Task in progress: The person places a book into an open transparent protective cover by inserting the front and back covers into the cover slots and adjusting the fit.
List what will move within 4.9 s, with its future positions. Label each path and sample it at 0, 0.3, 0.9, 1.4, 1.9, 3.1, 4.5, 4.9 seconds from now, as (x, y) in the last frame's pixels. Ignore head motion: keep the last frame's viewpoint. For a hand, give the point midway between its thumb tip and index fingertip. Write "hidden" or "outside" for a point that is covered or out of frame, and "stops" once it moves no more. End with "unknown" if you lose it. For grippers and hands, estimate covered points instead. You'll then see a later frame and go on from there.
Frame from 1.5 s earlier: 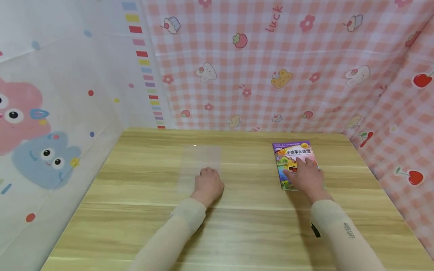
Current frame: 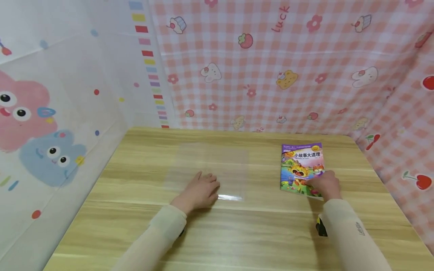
children's book with purple illustrated cover: (302, 169) (302, 170) (303, 158) (247, 142) (250, 163) (240, 189) stops
transparent plastic book cover: (208, 170) (213, 175) (223, 182) (219, 190) (219, 190) (208, 190) (205, 189) (205, 188)
left hand: (217, 187) (225, 195) (235, 184) (233, 153) (204, 170) (203, 188) (201, 185) (202, 185)
right hand: (308, 179) (310, 178) (306, 158) (261, 147) (256, 162) (255, 182) (216, 178) (217, 181)

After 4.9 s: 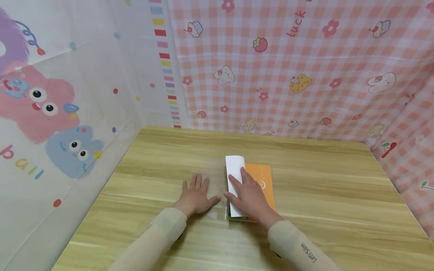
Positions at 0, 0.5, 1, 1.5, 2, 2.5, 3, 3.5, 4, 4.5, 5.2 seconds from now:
transparent plastic book cover: (218, 187) (216, 187) (214, 189) (213, 189) (212, 190) (213, 189) (212, 190) (212, 190) hidden hidden (209, 190)
left hand: (212, 184) (209, 183) (203, 183) (202, 185) (202, 178) (206, 183) (206, 186) (209, 188) unknown

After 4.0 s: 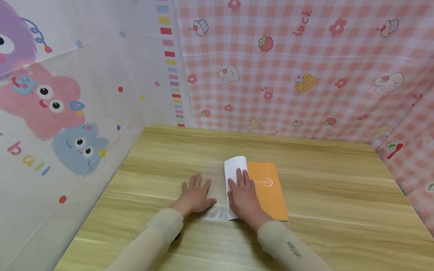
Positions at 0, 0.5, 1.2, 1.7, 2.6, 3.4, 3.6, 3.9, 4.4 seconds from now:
children's book with purple illustrated cover: (257, 188) (256, 188) (256, 187) (255, 188) (252, 187) (250, 187) (248, 188) stops
transparent plastic book cover: hidden hidden (215, 188) (211, 181) (209, 181) (207, 182) (204, 183) (204, 186) (206, 181)

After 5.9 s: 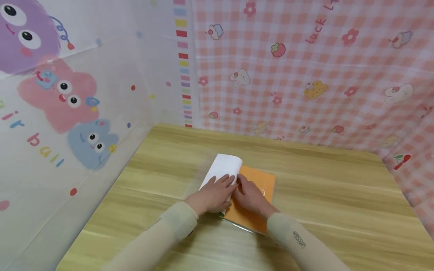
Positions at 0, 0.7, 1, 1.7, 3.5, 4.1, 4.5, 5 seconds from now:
transparent plastic book cover: (198, 183) (196, 183) (196, 184) (194, 183) (191, 185) (191, 185) (191, 185) (262, 221)
left hand: (232, 189) (227, 191) (226, 191) (220, 182) (219, 193) (219, 193) (219, 193) (218, 186)

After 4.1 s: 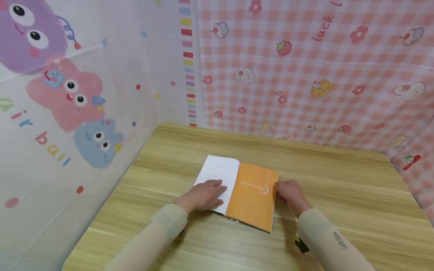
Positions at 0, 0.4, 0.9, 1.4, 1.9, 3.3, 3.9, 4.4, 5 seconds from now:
children's book with purple illustrated cover: (237, 191) (237, 191) (244, 185) (233, 185) (230, 189) (239, 185) (241, 187) stops
transparent plastic book cover: (195, 184) (195, 184) (266, 222) (257, 202) (268, 189) (275, 192) (278, 188) (278, 192) (280, 192)
left hand: (223, 192) (223, 192) (223, 185) (206, 172) (212, 178) (234, 168) (252, 172) (260, 181) (263, 185)
right hand: (275, 186) (274, 183) (266, 168) (247, 155) (229, 176) (231, 180) (256, 176) (269, 189) (274, 191)

